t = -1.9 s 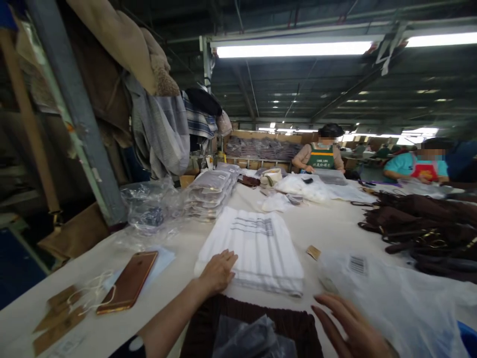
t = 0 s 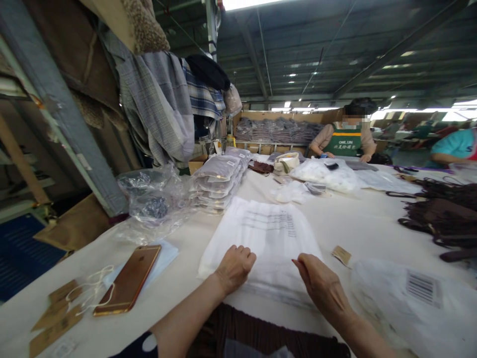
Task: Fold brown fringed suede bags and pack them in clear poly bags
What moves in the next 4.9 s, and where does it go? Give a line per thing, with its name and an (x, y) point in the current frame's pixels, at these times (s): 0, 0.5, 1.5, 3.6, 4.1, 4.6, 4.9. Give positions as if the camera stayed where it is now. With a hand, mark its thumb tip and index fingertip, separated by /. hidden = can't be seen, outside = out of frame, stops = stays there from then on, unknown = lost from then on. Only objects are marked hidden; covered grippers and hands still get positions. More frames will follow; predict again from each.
brown suede bag: (268, 338) (268, 338) (268, 338) hidden hidden outside outside
clear poly bag with printed text: (265, 242) (267, 243) (275, 245) hidden hidden (278, 334) (281, 323)
left hand: (248, 262)/(249, 264) (229, 259)/(234, 263) (209, 258)/(206, 259) unknown
right hand: (296, 262)/(299, 270) (312, 287)/(303, 286) (341, 309)/(346, 306) unknown

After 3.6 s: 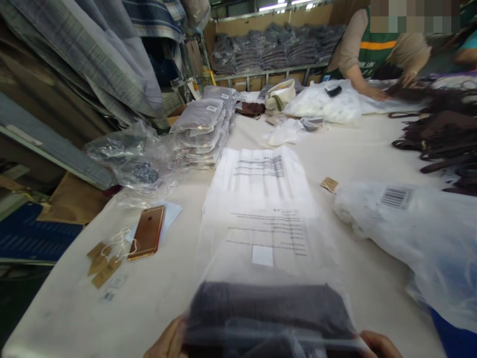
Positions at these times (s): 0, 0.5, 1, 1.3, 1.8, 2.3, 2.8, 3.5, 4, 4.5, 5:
brown suede bag: hidden hidden (272, 287) (275, 279) (276, 281) (278, 282) (273, 278) (270, 277) (268, 277) (272, 279) (270, 268)
clear poly bag with printed text: hidden hidden (273, 247) (275, 241) (275, 246) (276, 247) (274, 246) (271, 245) (272, 246) (280, 251) (282, 241)

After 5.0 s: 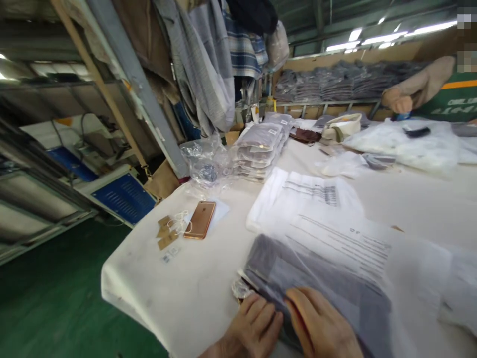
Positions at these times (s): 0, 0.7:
brown suede bag: (317, 296) (283, 276)
clear poly bag with printed text: (335, 273) (304, 240)
left hand: (273, 328)/(282, 318) (230, 292)/(232, 279)
right hand: (282, 300)/(274, 294) (247, 267)/(245, 276)

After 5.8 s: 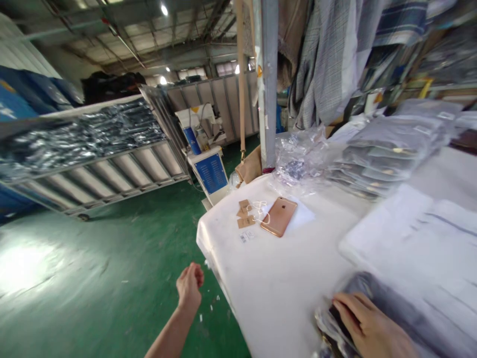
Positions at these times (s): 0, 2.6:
brown suede bag: (380, 323) outside
clear poly bag with printed text: (417, 288) outside
left hand: (196, 257)/(199, 268) outside

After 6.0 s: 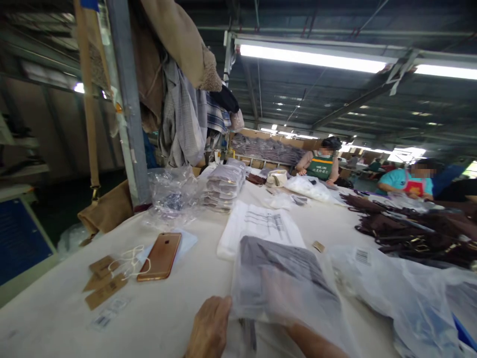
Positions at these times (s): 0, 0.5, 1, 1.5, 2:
clear poly bag with printed text: (287, 288) (290, 286) (295, 295) stops
left hand: (223, 308)/(233, 306) (226, 292)/(230, 299) (238, 276)/(239, 285) (230, 264)/(233, 274) (227, 277)/(229, 288)

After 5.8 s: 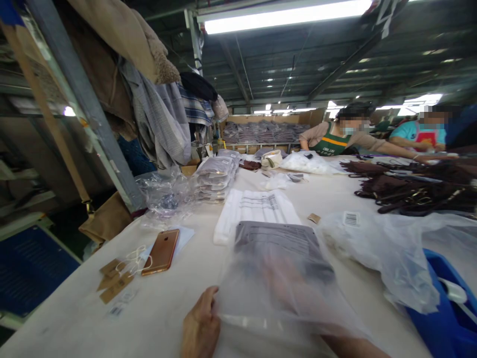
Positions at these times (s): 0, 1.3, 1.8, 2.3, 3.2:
brown suede bag: (279, 254) (280, 254) (277, 254) (277, 254) (282, 264)
clear poly bag with printed text: (282, 278) (278, 287) (276, 292) (278, 292) (283, 285)
right hand: (268, 284)/(261, 269) (321, 307)/(329, 288) outside/(326, 335) (373, 327)/(362, 296) (359, 323)/(338, 303)

